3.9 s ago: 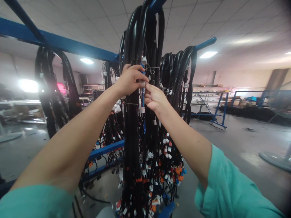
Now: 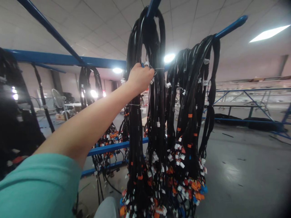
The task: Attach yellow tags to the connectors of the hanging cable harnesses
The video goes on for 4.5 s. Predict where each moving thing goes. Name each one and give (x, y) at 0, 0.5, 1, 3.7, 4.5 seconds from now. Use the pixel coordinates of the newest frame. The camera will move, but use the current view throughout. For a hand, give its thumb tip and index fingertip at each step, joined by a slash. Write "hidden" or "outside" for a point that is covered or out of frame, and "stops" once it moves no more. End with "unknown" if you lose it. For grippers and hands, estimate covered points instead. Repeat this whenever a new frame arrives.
tied bundle of black cable harnesses: (145, 121) (146, 116) (143, 117) (140, 115) (138, 114)
left hand: (155, 79)/(155, 78) (151, 61)/(151, 62) (154, 64)/(158, 56) (150, 66)/(160, 60) (147, 61)/(158, 56)

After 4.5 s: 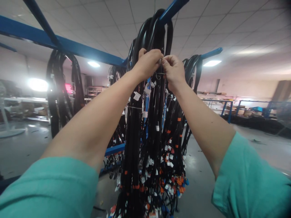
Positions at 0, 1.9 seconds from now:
left hand: (160, 65)/(170, 63) (155, 60)/(163, 61)
right hand: (161, 56)/(160, 61) (153, 56)/(158, 53)

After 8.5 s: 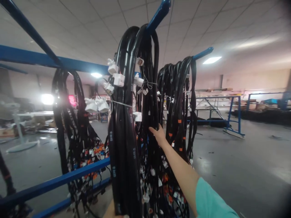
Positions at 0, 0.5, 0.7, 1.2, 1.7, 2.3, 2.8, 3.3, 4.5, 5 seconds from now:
tied bundle of black cable harnesses: (134, 133) (124, 140) (130, 140) (139, 135) (141, 129) (137, 141) (137, 161) (143, 149) (132, 162) (132, 162)
right hand: (150, 127)/(153, 125) (141, 137)/(145, 133) (144, 137)/(148, 133) (150, 136)/(155, 132) (156, 144)/(163, 136) outside outside outside outside outside

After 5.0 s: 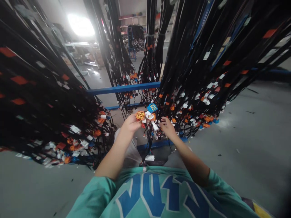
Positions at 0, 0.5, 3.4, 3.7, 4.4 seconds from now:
black cable harness with colored connectors: (141, 127) (142, 119) (151, 135) (159, 127) (162, 124)
right hand: (159, 123)/(160, 118) (147, 117)/(148, 115) (153, 126)/(149, 123) (163, 118)/(162, 118) (166, 116)/(166, 114)

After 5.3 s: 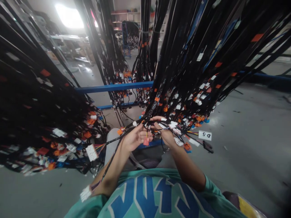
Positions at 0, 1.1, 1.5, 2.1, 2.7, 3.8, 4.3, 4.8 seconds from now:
black cable harness with colored connectors: (152, 128) (154, 130) (159, 128) (167, 129) (184, 137) (187, 136) (184, 137) (186, 145)
left hand: (144, 124)/(147, 130) (153, 126)/(150, 126) (144, 123)/(144, 121) (167, 126)/(168, 120) (185, 128)/(185, 128) (191, 132)/(188, 129) (188, 132)/(185, 129) (190, 139)/(187, 136)

